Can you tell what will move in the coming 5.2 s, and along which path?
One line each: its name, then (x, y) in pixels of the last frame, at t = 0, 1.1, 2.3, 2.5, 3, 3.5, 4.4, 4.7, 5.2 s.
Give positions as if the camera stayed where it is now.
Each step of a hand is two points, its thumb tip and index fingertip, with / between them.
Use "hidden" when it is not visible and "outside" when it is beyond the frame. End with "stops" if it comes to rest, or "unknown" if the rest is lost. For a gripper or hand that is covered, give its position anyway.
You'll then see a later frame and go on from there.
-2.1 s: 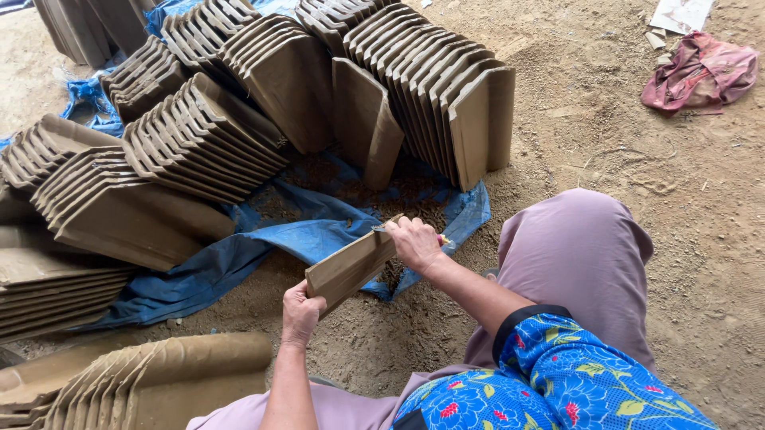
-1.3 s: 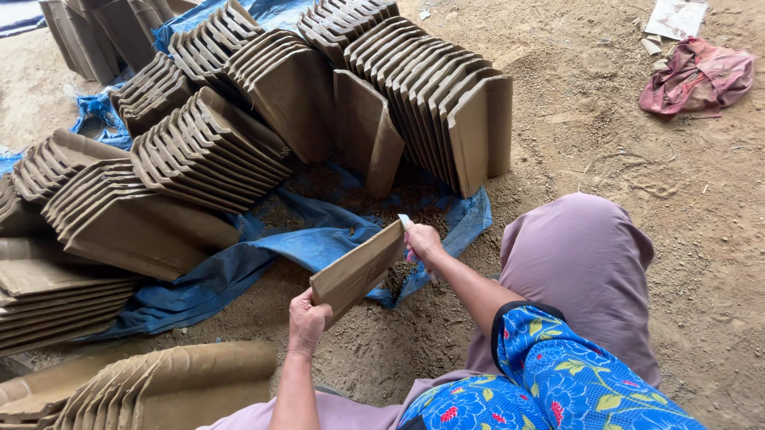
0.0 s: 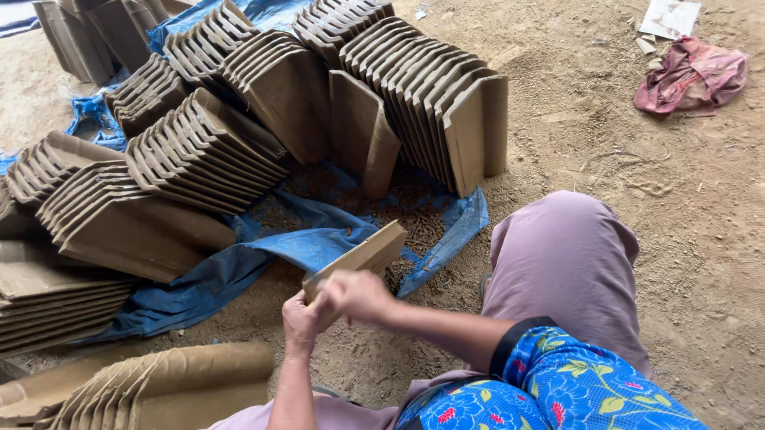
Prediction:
brown clay roof tile: (356, 265) (343, 276) (323, 303) (324, 309) (321, 309) (315, 306) (339, 273) (338, 277) (348, 265)
small knife with pink handle: hidden (413, 245) (404, 263) (387, 270) (386, 271) (381, 273) (392, 238) (391, 243) (378, 251)
left hand: (321, 299)/(325, 301) (310, 284)/(305, 285) (267, 311)/(263, 323) (268, 321)/(261, 335) (268, 323)/(261, 337) (346, 298)/(325, 274) (330, 287)/(317, 279) (331, 283)/(320, 268) (345, 288)/(341, 276)
right hand: (331, 286)/(336, 300) (418, 248)/(416, 249) (400, 263)/(405, 271) (384, 268)/(386, 272) (386, 279)/(388, 282) (385, 280)/(385, 280) (378, 234)/(375, 232) (378, 241)/(376, 241) (370, 248)/(367, 248)

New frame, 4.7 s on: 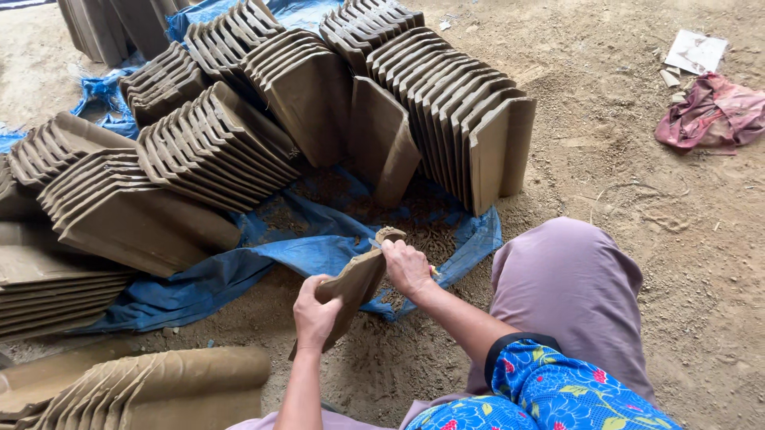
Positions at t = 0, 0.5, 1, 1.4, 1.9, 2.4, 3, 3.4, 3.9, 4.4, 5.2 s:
brown clay roof tile: (350, 290) (361, 279) (365, 277) (357, 287) (355, 286) (355, 273) (361, 265) (357, 268) (374, 275) stops
small knife with pink handle: (405, 258) (392, 266) (396, 248) (404, 250) (393, 231) (401, 213) (402, 227) (423, 213) (405, 261) (418, 272) (412, 295)
left hand: (342, 296)/(332, 280) (357, 302)/(352, 289) (358, 305)/(353, 292) (354, 294)/(348, 282) (352, 288)/(346, 276) (350, 290)/(345, 274) (358, 288)/(353, 276) (354, 288)/(346, 273) (387, 301)/(341, 265) (397, 303)/(346, 266) (397, 306)/(349, 266)
right hand: (392, 255)/(390, 254) (384, 262)/(381, 261) (393, 246)/(394, 251) (384, 254)/(383, 254) (376, 236)/(375, 234) (381, 208)/(390, 209) (393, 219)/(394, 221) (413, 207)/(421, 211) (391, 265)/(406, 276) (404, 269)/(416, 284) (396, 296)/(411, 307)

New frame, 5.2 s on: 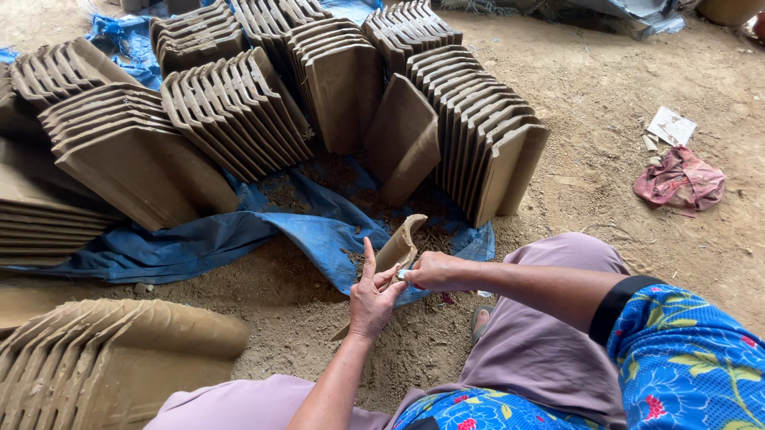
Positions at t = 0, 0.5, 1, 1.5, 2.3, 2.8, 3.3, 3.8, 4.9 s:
brown clay roof tile: (393, 256) (388, 245) (383, 242) (383, 239) (383, 238) (381, 241) (381, 245) (383, 241) (360, 267)
small knife with pink handle: (421, 278) (410, 260) (388, 277) (413, 236) (417, 210) (402, 225) (400, 240) (385, 264) (381, 265)
left hand: (407, 284)/(367, 240) (390, 275)/(350, 234) (379, 270)/(336, 234) (377, 266)/(374, 249) (376, 266)/(369, 247) (372, 266)/(353, 238) (371, 266)/(349, 237) (374, 266)/(348, 236) (366, 276)/(333, 235)
right hand: (406, 276)/(417, 290) (398, 251)/(401, 267) (380, 268)/(385, 288) (402, 234)/(403, 234) (409, 199)/(412, 215) (391, 214)/(403, 235) (390, 230)/(400, 251) (380, 255)/(386, 276) (358, 249)/(378, 262)

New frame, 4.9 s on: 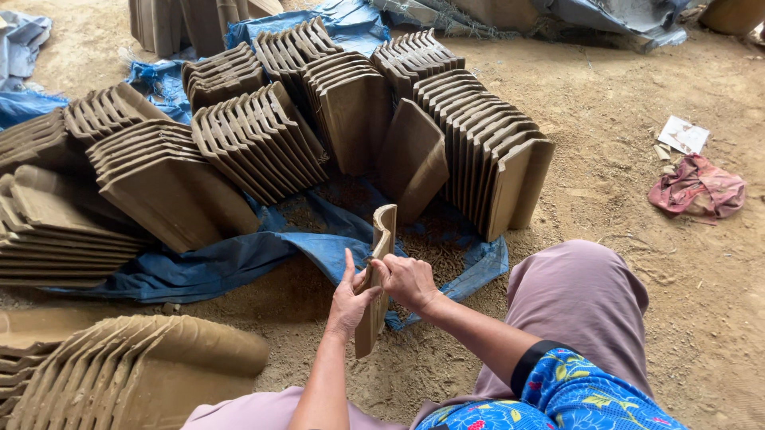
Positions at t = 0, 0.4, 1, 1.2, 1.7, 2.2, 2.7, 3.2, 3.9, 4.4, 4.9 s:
brown clay roof tile: (377, 281) (376, 279) (373, 279) (373, 279) (372, 281) (378, 313) (349, 267) (375, 196) (383, 189) (403, 175) (403, 175)
small knife with pink handle: (397, 277) (388, 286) (384, 281) (398, 237) (400, 250) (423, 286) (420, 271) (423, 225) (418, 223) (397, 247) (368, 283)
left hand: (383, 289)/(350, 250) (371, 286)/(350, 258) (364, 290)/(343, 254) (366, 289)/(353, 256) (373, 309)/(366, 296) (369, 278)/(365, 276) (335, 216)/(335, 208) (390, 106)/(386, 117) (431, 124)/(409, 111) (430, 187)/(420, 159) (246, 324)/(242, 309)
right hand: (374, 262)/(393, 275) (371, 276)/(388, 284) (368, 269)/(384, 283) (385, 230)/(392, 251) (388, 252)/(406, 260) (413, 267)/(418, 286) (405, 258)/(407, 259) (425, 202)/(422, 206) (430, 200)/(420, 201) (416, 200)/(413, 196) (339, 281)/(335, 271)

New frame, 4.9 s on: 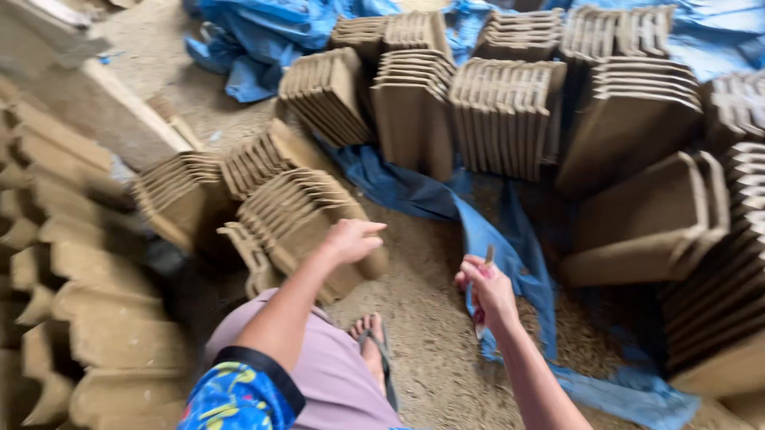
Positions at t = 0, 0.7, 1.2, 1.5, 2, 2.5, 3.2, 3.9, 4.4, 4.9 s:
small knife with pink handle: (483, 293) (262, 262) (268, 263) (266, 280) (261, 302) (271, 244) (578, 291) (612, 315) (586, 324) (571, 324)
brown clay roof tile: (247, 260) (247, 260) (246, 273) (241, 275) (216, 318) (196, 280) (512, 293) (549, 321) (556, 327) (551, 323)
left hand: (377, 241)/(384, 229) (218, 253)/(217, 232) (229, 245)/(231, 217) (229, 249)/(221, 222) (194, 313)/(182, 305) (141, 263)/(133, 255) (499, 270)/(495, 254) (528, 313)/(538, 289) (531, 322)/(540, 296) (524, 319)/(535, 295)
right hand: (461, 269)/(466, 260) (252, 264)/(259, 264) (256, 266)/(262, 250) (256, 286)/(261, 267) (259, 303)/(268, 303) (271, 240)/(268, 234) (567, 280)/(571, 281) (611, 302)/(596, 316) (586, 313)/(570, 324) (568, 311)/(555, 331)

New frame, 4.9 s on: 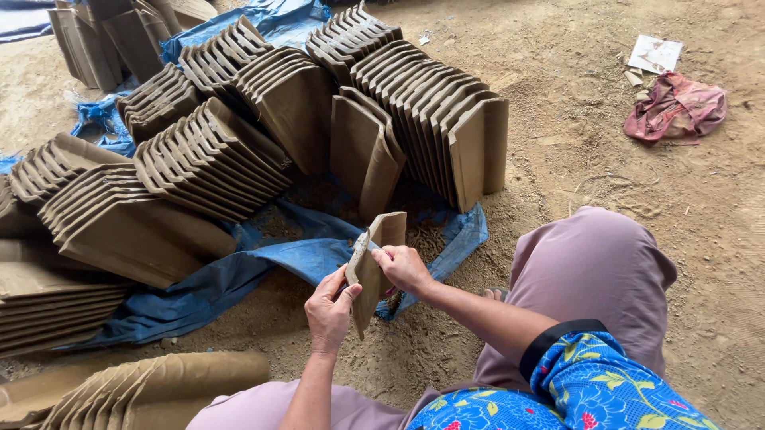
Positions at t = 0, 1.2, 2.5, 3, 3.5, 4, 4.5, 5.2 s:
small knife with pink handle: (382, 256) (385, 253) (375, 273) (370, 289) (406, 245) (412, 221) (405, 210) (369, 258)
left hand: (359, 286)/(348, 265) (372, 286)/(360, 265) (362, 283)/(351, 262) (354, 285)/(345, 265) (364, 280)/(353, 260) (369, 275)/(357, 257) (373, 273)/(354, 255) (350, 268)/(337, 253)
right hand: (373, 251)/(381, 270) (380, 253)/(390, 267) (366, 268)/(382, 285) (359, 292)/(377, 302) (399, 238)/(396, 241) (404, 215)/(401, 214) (402, 202)/(401, 206) (361, 254)/(362, 254)

